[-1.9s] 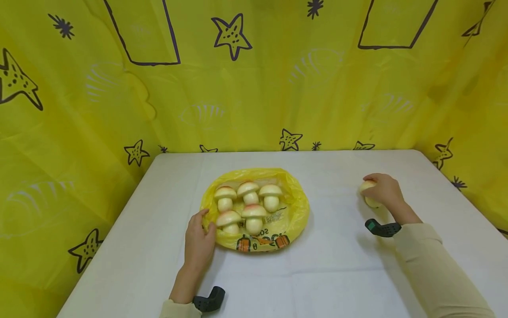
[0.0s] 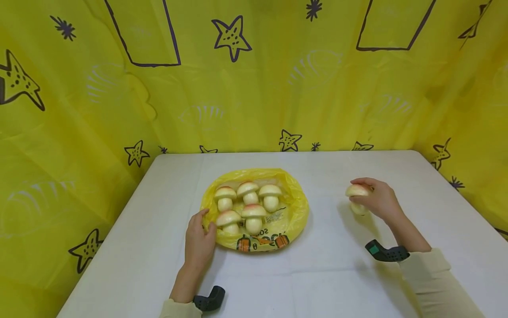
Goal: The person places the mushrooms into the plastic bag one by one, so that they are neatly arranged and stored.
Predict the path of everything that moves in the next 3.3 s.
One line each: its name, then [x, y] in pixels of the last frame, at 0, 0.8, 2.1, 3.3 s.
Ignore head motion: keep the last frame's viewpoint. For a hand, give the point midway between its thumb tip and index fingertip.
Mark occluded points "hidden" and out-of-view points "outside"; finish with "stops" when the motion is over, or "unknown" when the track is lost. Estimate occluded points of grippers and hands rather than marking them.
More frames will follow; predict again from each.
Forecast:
cream mushroom with reddish cap: [358, 198] [355, 198] [344, 202] [295, 202]
right hand: [356, 190] [353, 190] [342, 193] [292, 195]

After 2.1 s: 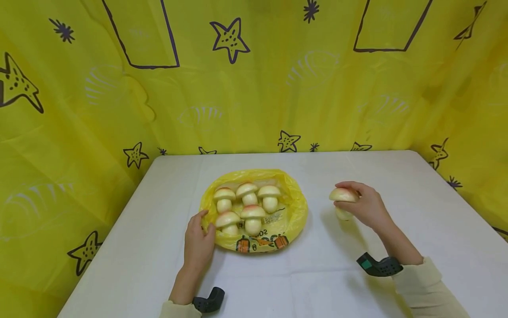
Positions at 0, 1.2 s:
cream mushroom with reddish cap: [343, 202] [294, 202]
right hand: [340, 193] [291, 195]

